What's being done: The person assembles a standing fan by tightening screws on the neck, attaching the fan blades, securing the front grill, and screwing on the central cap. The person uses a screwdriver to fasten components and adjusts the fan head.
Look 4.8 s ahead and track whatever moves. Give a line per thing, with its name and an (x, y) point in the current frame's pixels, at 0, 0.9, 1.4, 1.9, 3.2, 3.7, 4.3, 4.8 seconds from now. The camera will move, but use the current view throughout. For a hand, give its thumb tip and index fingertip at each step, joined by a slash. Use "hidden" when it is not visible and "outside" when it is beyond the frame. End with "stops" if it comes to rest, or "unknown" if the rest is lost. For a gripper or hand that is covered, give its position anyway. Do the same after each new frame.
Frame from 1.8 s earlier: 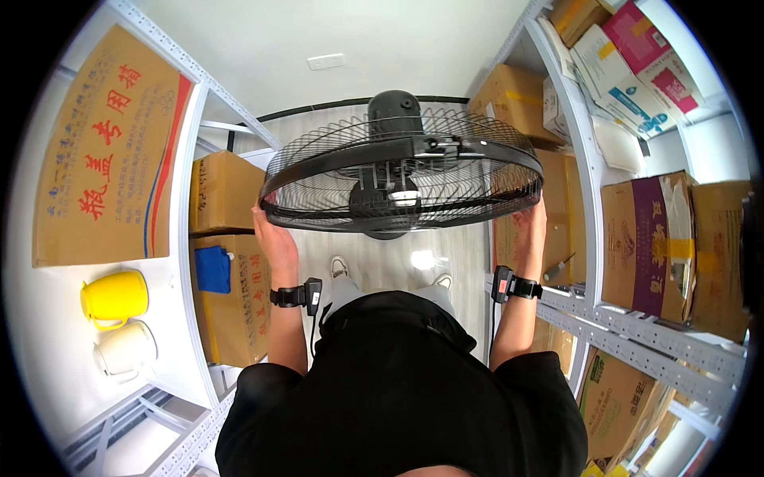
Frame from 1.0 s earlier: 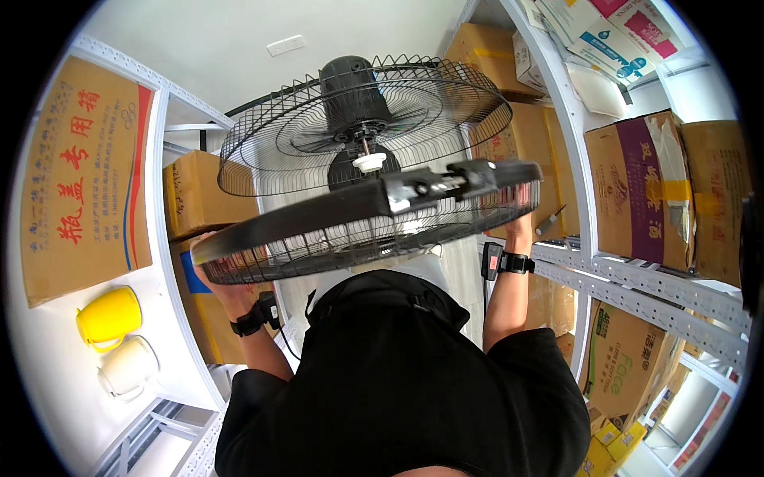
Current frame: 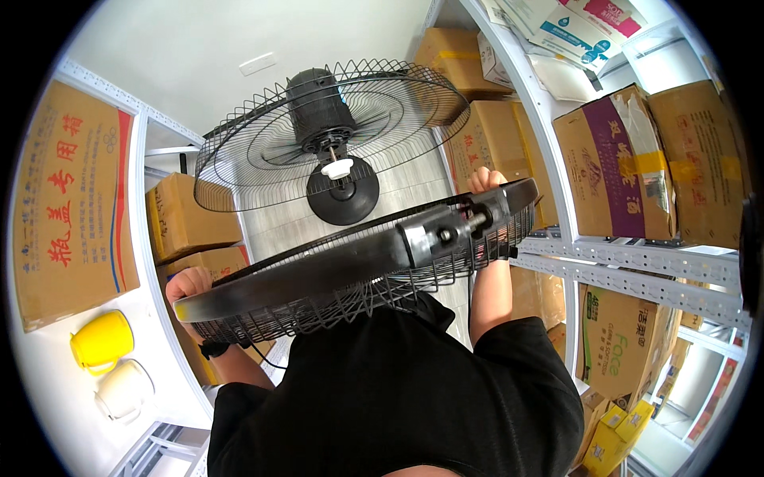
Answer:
black front fan grill with rim: (361, 265) (350, 190) (368, 178) (376, 193) (347, 166) (353, 212) (349, 197) (357, 194)
left hand: (180, 291)/(191, 292) (169, 256)/(183, 247) (207, 249)/(216, 227) (217, 288)/(215, 266) (178, 229)/(202, 210) (200, 243)/(205, 212) (199, 225)/(210, 194) (211, 226)/(219, 203)
right hand: (500, 182)/(496, 194) (503, 161)/(491, 164) (517, 154)/(502, 150) (516, 163)/(499, 151) (517, 148)/(503, 140) (494, 141)/(481, 127) unknown

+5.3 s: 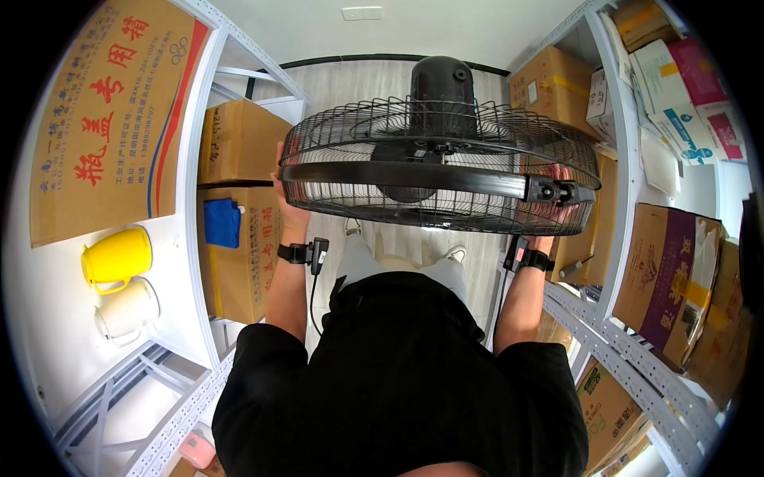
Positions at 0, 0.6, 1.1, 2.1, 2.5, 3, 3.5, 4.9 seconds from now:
black front fan grill with rim: (436, 197) (438, 188) (437, 190) (443, 176) (442, 173) (444, 171) (447, 168) (446, 202)
left hand: (280, 175)/(285, 147) (279, 167)/(287, 142) (265, 173)/(286, 146) (270, 168)/(287, 146) (272, 171)/(286, 150) (268, 169)/(284, 147) (271, 171)/(286, 147) (291, 185)/(289, 165)

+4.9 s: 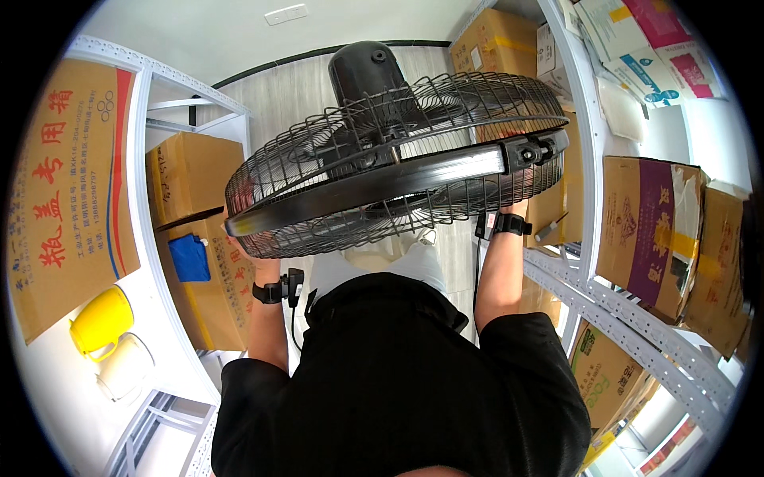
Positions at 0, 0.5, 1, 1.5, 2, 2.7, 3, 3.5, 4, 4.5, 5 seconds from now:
black front fan grill with rim: (396, 197) (395, 191) (395, 203) (390, 204) (385, 205) (400, 222) (417, 262) (427, 287) (390, 320) (399, 334) (403, 342)

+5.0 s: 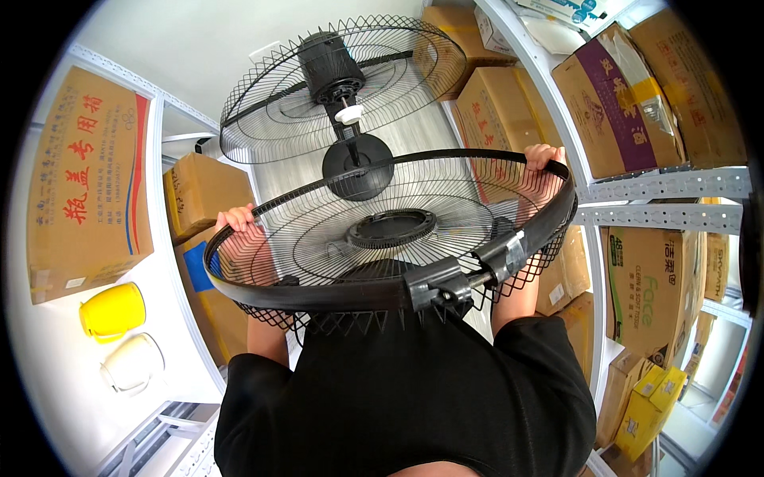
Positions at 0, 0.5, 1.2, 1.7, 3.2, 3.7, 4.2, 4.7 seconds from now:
black front fan grill with rim: (392, 234) (390, 233) (395, 213) (411, 228) (409, 215) (403, 214) stops
left hand: (221, 214)/(235, 229) (221, 215)/(233, 229) (215, 200)/(228, 218) (220, 184)/(231, 206) (211, 183)/(220, 205) (206, 191)/(216, 209) (202, 188)/(212, 210) (206, 181)/(215, 205)
right hand: (563, 149)/(544, 166) (564, 143)/(544, 161) (534, 145)/(511, 132) (480, 138)/(462, 152) (464, 137)/(443, 138) (474, 133)/(450, 129) (496, 133)/(474, 128) (551, 140)/(529, 135)

